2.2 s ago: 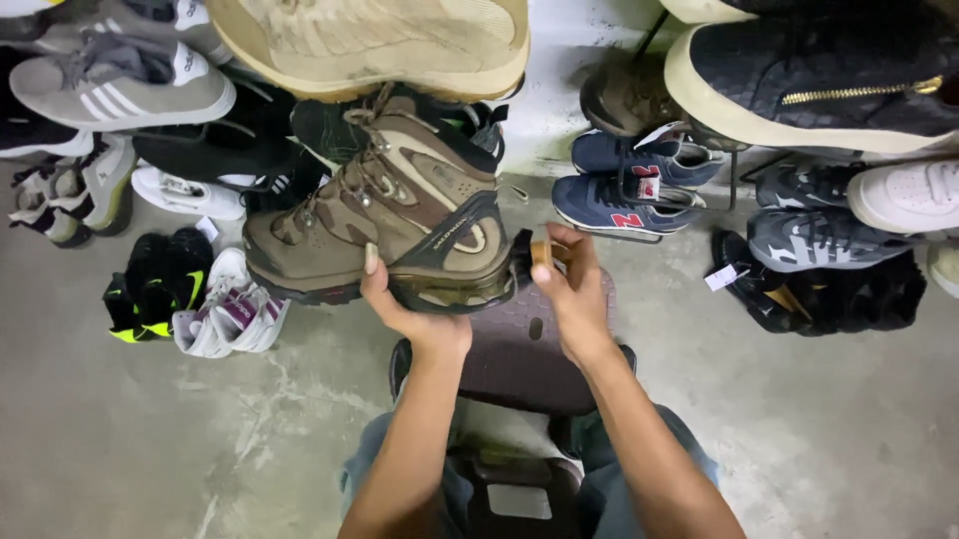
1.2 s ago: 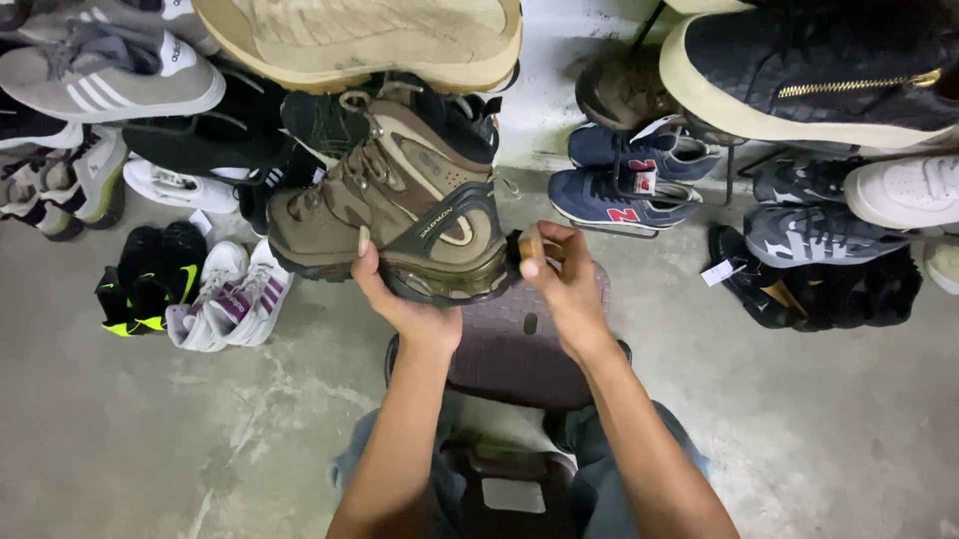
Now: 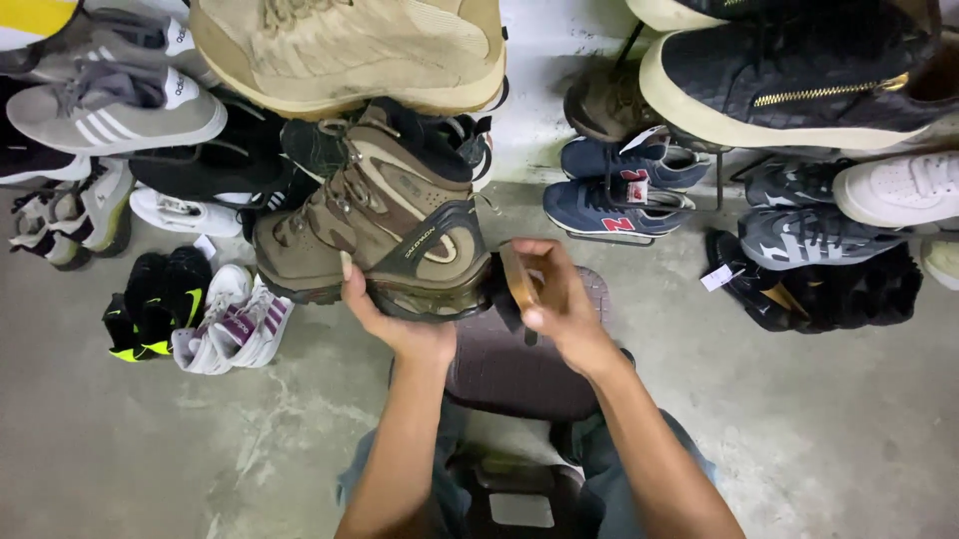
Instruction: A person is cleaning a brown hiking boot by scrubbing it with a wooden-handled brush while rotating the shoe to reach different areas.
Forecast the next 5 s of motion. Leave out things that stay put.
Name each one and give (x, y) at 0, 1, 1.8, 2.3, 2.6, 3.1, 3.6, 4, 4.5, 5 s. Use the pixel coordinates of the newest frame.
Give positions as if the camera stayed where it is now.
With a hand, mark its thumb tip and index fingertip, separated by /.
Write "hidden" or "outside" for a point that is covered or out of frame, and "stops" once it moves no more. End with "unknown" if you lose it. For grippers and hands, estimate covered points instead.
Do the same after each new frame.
wooden shoe brush: (514, 287) (515, 279) (520, 277) (531, 265) (532, 268) (534, 265) (533, 267) (527, 281) stops
left hand: (331, 265)/(364, 227) (336, 270)/(364, 230) (352, 262)/(371, 223) (399, 263)/(406, 227) (427, 272)/(422, 232) (421, 266)/(410, 228) (413, 264)/(412, 226) (403, 264)/(405, 227) (403, 263)/(409, 226) (408, 265)/(412, 232)
right hand: (518, 322)/(517, 248) (511, 304)/(522, 249) (512, 303)/(532, 245) (518, 292)/(551, 235) (521, 307)/(555, 232) (520, 294)/(557, 236) (520, 293)/(553, 238) (512, 324)/(534, 241) (534, 325)/(530, 242) (527, 323)/(536, 240)

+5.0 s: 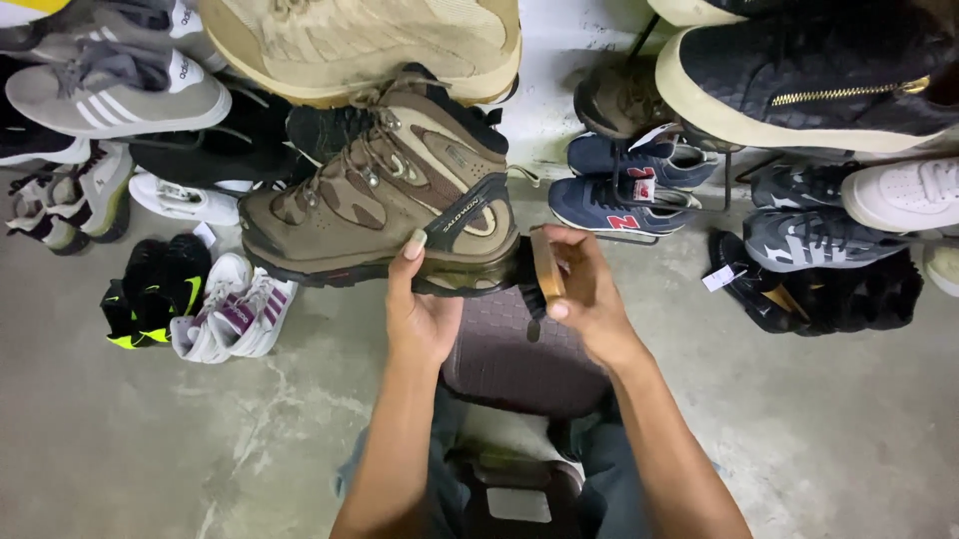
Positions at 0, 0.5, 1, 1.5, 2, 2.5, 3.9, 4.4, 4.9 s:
wooden shoe brush: (541, 273) (540, 267) (544, 257) (542, 261) (544, 259) (544, 258) (542, 255) (548, 238) (545, 239)
right hand: (539, 313)/(547, 232) (527, 308)/(552, 230) (526, 289)/(561, 226) (524, 297)/(561, 229) (527, 291)/(564, 227) (527, 291)/(564, 229) (524, 294)/(555, 220) (531, 271)/(587, 201) (533, 261)/(587, 206)

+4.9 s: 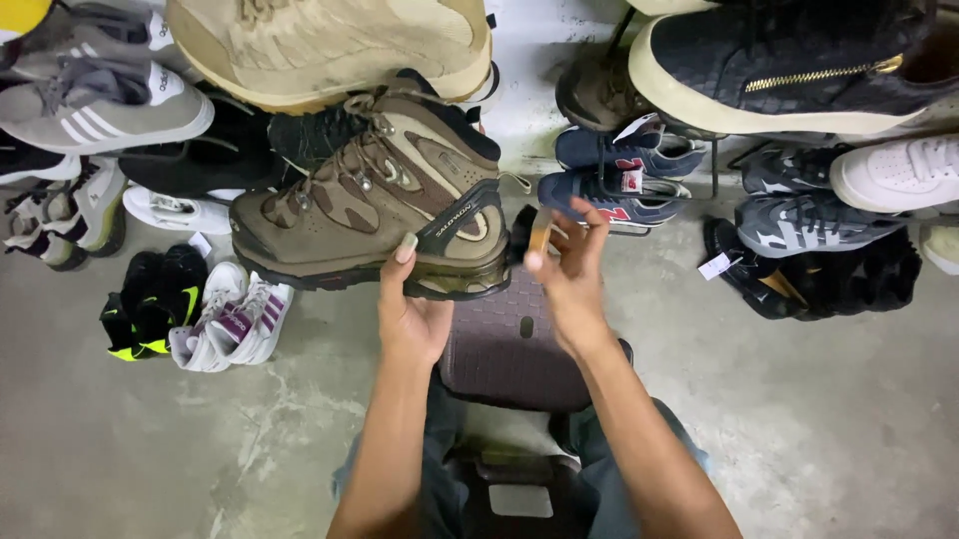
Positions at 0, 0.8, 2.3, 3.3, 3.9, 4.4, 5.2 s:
wooden shoe brush: (530, 237) (531, 251) (527, 260) (539, 267) (524, 262) (539, 260) (529, 262)
left hand: (410, 256)/(414, 221) (406, 255)/(415, 222) (398, 248)/(405, 217) (391, 248)/(403, 215) stops
right hand: (519, 259)/(572, 202) (519, 279)/(557, 235) (509, 289)/(553, 238) (574, 277)/(531, 237) (529, 273)/(525, 236) (565, 276)/(522, 232) (547, 273)/(521, 237)

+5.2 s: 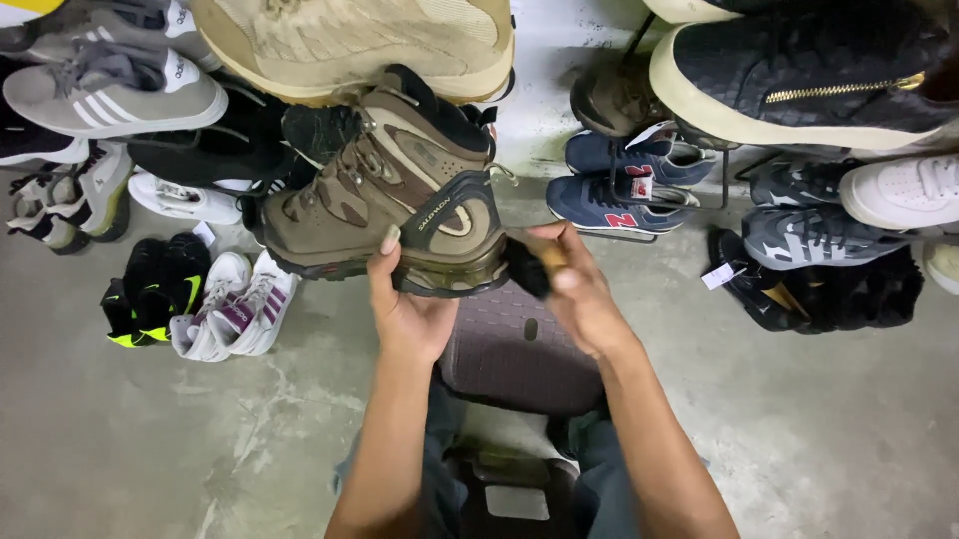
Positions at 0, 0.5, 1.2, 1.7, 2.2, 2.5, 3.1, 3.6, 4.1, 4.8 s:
wooden shoe brush: (535, 264) (530, 264) (534, 254) (540, 258) (555, 260) (561, 264) (540, 273) (541, 274) (547, 274) (529, 261)
right hand: (553, 275)/(527, 238) (544, 278)/(530, 237) (538, 270)/(535, 232) (550, 275)/(544, 229) (594, 274)/(537, 224) (612, 284)/(543, 233) (555, 292)/(531, 237) (564, 302)/(533, 241) (582, 299)/(531, 238) (525, 283)/(545, 241)

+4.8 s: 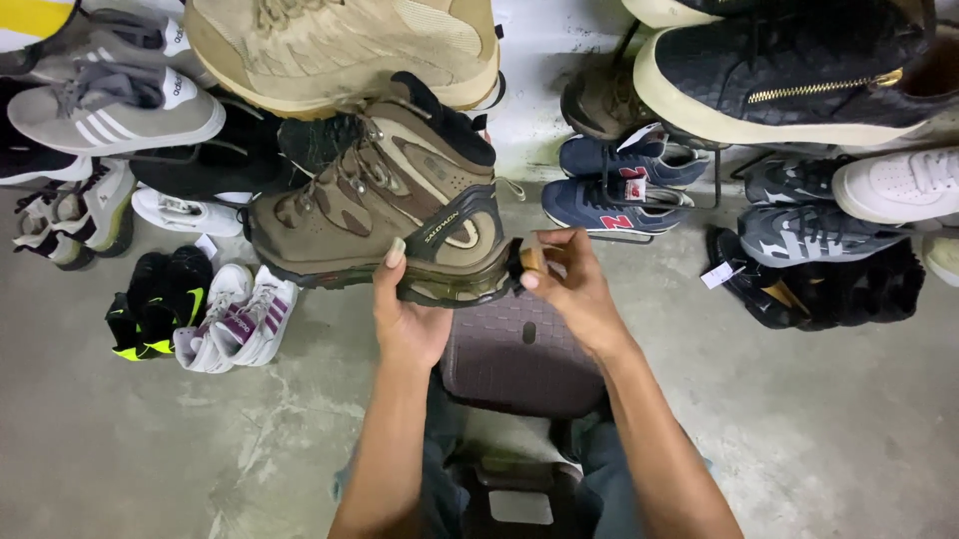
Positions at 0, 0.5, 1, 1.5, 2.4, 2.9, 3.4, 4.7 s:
wooden shoe brush: (524, 264) (527, 260) (522, 263) (525, 279) (537, 258) (529, 266) (546, 254) (554, 277)
left hand: (393, 256)/(413, 223) (399, 258)/(414, 226) (399, 258)/(411, 224) (400, 258)/(415, 225) (410, 264)/(423, 231) (409, 268)/(419, 232) (413, 268)/(426, 234) (405, 263)/(427, 231)
right hand: (520, 285)/(540, 244) (513, 289)/(547, 235) (508, 305)/(542, 239) (511, 331)/(540, 242) (522, 296)/(560, 230) (515, 312)/(546, 239) (557, 291)/(556, 231) (588, 291)/(525, 241)

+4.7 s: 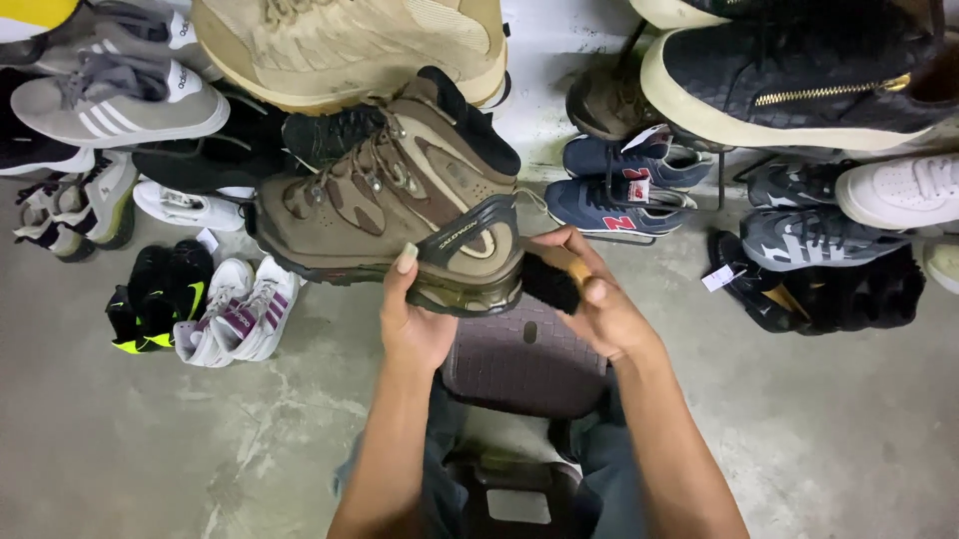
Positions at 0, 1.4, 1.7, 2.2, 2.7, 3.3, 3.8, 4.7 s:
brown hiking boot: (397, 202) (409, 203) (408, 204) (409, 203) (424, 199) (523, 230) (466, 240) (469, 231)
wooden shoe brush: (556, 277) (525, 264) (536, 256) (541, 258) (542, 255) (648, 244) (570, 283) (598, 254)
left hand: (405, 262)/(428, 230) (390, 254)/(414, 221) (400, 254)/(420, 224) (408, 253)/(427, 226) (413, 250)/(443, 216) (501, 273)/(497, 244) (439, 270)/(436, 232) (437, 292)/(404, 279)
right hand: (591, 292)/(527, 241) (525, 287)/(531, 249) (544, 272)/(543, 239) (550, 275)/(553, 245) (546, 237)/(538, 234) (695, 251)/(626, 196) (606, 333)/(549, 230) (604, 283)/(614, 217)

